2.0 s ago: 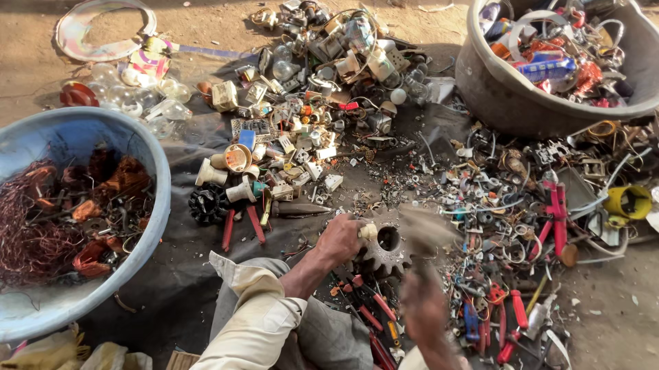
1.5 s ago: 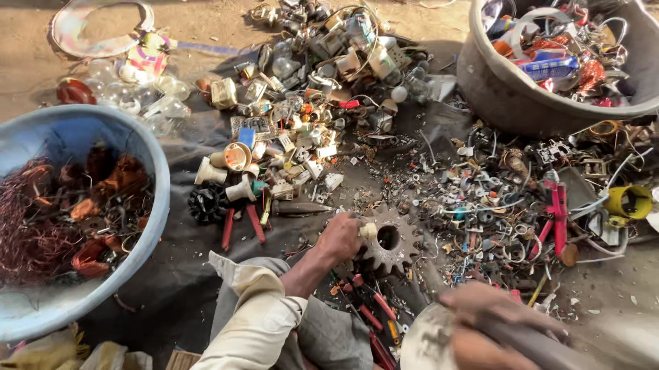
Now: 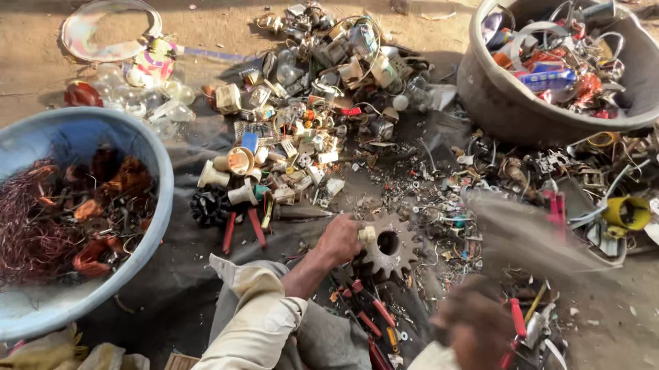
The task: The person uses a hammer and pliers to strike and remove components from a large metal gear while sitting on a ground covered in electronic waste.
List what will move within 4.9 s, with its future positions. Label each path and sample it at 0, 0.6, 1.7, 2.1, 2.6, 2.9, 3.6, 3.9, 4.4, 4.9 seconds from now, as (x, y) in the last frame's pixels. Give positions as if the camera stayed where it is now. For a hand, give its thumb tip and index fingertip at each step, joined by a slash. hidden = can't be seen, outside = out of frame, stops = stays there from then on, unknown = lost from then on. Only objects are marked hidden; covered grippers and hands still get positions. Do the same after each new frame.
hammer: (510, 257) (426, 260) (407, 269) (407, 269) (407, 269) (407, 269) (407, 269) (407, 269) (407, 269) (408, 298)
cream plastic switch component: (367, 234) (368, 233) (377, 271) (373, 289) (378, 277) (376, 278) (369, 251) (371, 252) (367, 246) (363, 241)
left hand: (363, 245)/(366, 229) (361, 243)/(364, 226) (374, 263)/(373, 267) (363, 291)/(367, 283) (373, 275)/(373, 272) (373, 283)/(372, 278) (335, 220)/(332, 208) (353, 232)/(354, 234) (364, 251)/(363, 247) (320, 238)/(316, 232)
right hand: (459, 289)/(451, 291) (423, 288)/(413, 283) (395, 292)/(401, 269) (388, 288)/(380, 278) (392, 284)/(381, 279) (389, 283)/(380, 276) (365, 251)/(365, 246) (382, 258)/(380, 251) (371, 258)/(369, 256) (404, 318)/(399, 313)

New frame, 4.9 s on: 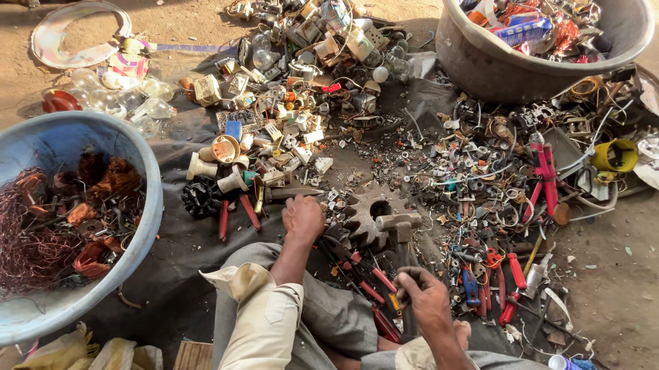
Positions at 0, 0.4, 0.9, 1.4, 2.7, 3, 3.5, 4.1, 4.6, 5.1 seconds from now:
hammer: (404, 255) (401, 247) (401, 229) (403, 223) (396, 222) (419, 219) (419, 228) (387, 229) (393, 224) (395, 220)
left hand: (315, 212)/(311, 207) (350, 205)/(351, 201) (349, 210)/(350, 212) (348, 213)/(348, 216) (347, 217)/(349, 217) (346, 215)/(347, 217) (345, 218)/(347, 216) (343, 218)/(346, 214) (340, 209)/(347, 197) (346, 211)/(354, 195)
right hand: (402, 276)/(397, 273) (399, 250)/(393, 254) (391, 248)/(400, 235) (392, 238)/(411, 220) (382, 241)/(392, 228) (406, 240)/(418, 220) (402, 240)/(411, 232) (381, 245)/(391, 236) (388, 247)/(395, 237) (390, 239)/(401, 222)

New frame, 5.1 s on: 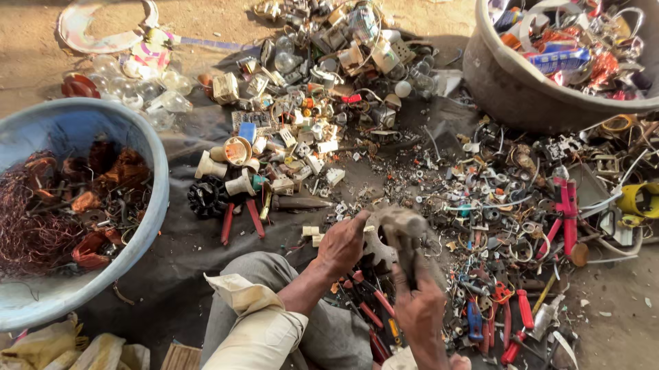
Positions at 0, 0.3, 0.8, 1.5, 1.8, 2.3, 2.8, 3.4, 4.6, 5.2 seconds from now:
hammer: (406, 251) (404, 250) (401, 249) (417, 271) (416, 267) (417, 266) (416, 264) (416, 266) (416, 264) (424, 258)
cream plastic switch component: (369, 228) (369, 230) (368, 230) (369, 225) (349, 212) (395, 199) hidden hidden hidden hidden
cream plastic fragment with metal contact: (310, 231) (310, 231) (310, 231) (310, 231) (310, 231) (310, 231) hidden hidden hidden (358, 248)
left hand: (355, 231)/(365, 215) (358, 231)/(367, 213) (352, 230)/(367, 210) (363, 225)/(368, 218) (343, 211)/(343, 204) (391, 206)/(392, 197) (344, 213)/(358, 206) (353, 212)/(362, 219) (324, 229)/(325, 229) (351, 249)/(352, 247)
right hand: (398, 269)/(412, 251) (396, 269)/(408, 258) (392, 269)/(403, 251) (406, 272)/(408, 278) (404, 270)/(406, 278) (405, 268)/(405, 274) (404, 267)/(406, 273) (405, 269)/(406, 274) (406, 264)/(407, 271) (415, 272)/(424, 273)

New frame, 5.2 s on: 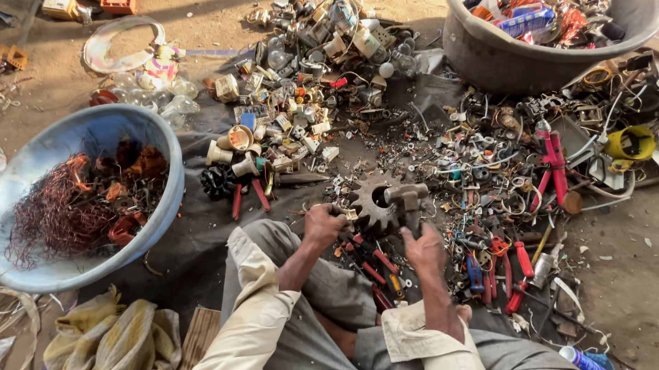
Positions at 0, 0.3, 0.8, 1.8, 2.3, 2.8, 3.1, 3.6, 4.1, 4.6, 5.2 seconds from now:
hammer: (413, 220) (419, 227) (419, 227) (419, 227) (419, 227) (419, 227) (419, 227) (416, 225) (407, 225) (398, 219) (413, 211)
red-handled pliers: (366, 255) (366, 255) (362, 246) (357, 242) (352, 239) (367, 220) (365, 222) (321, 199) stops
cream plastic fragment with metal contact: (350, 215) (348, 211) (352, 193) hidden hidden (366, 185) (386, 184) (356, 194) (357, 199) stops
left hand: (343, 216)/(345, 215) (346, 210)/(342, 203) (346, 196)/(345, 188) (347, 191)/(355, 198) (340, 185)/(351, 189) (371, 226)/(362, 218) (371, 237)/(366, 230) (320, 209)/(314, 200) (322, 211)/(315, 197) stops
right hand: (405, 231)/(415, 234) (366, 259)/(375, 246) (357, 266)/(354, 250) (356, 266)/(360, 265) (347, 262)/(349, 262) (355, 249)/(357, 255) (342, 257)/(347, 254) (413, 235)/(428, 223) (401, 225)/(397, 231) (391, 232)/(406, 215) (394, 225)/(409, 206)

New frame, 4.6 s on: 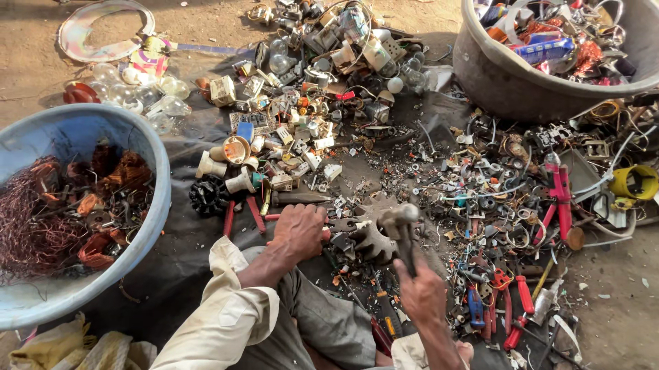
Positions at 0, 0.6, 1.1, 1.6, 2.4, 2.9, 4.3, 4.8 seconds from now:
hammer: (405, 245) (429, 248) (450, 248) (422, 243) (406, 244) (410, 252) (397, 277) (397, 277)
right hand: (400, 262)/(414, 242) (411, 266)/(428, 245) (424, 267)/(452, 248) (406, 264)/(425, 244) (397, 265)/(405, 259) (401, 263)/(414, 254) outside outside

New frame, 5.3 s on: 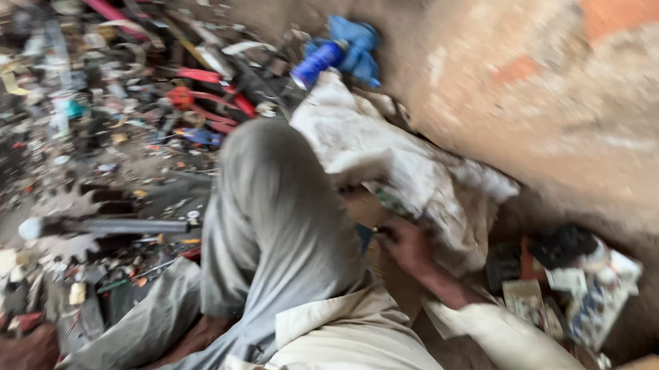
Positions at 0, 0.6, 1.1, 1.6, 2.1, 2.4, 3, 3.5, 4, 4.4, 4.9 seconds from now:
red-handled pliers: (25, 323) (94, 310) (29, 349) (22, 341) (14, 332) (41, 324) (66, 330) (12, 352) outside outside (78, 322)
cream plastic fragment with metal contact: hidden (96, 266) (4, 306) outside outside (26, 288) (66, 295) (149, 190) hidden hidden hidden
cream plastic block fragment: (77, 294) (77, 294) (77, 294) (77, 294) (77, 294) (77, 294) (77, 294) (77, 294) (77, 294) (82, 294) (105, 246)
left hand: (65, 328)/(35, 323) (95, 313)/(77, 311) (33, 352)/(20, 352) (35, 344)/(13, 343) (35, 336)/(26, 336) (49, 332)/(33, 326) (66, 346)/(62, 327) (24, 353)/(30, 344) (4, 368)/(7, 357) (6, 366)/(1, 354) (83, 337)/(78, 306)
right hand: (377, 235)/(376, 225) (214, 293)/(196, 300) (100, 310)/(89, 351) outside outside (35, 259)/(22, 255) (50, 293)/(58, 283) (133, 182)/(125, 181) (74, 334)/(61, 326) (65, 306)/(70, 303) (102, 268)/(83, 255)

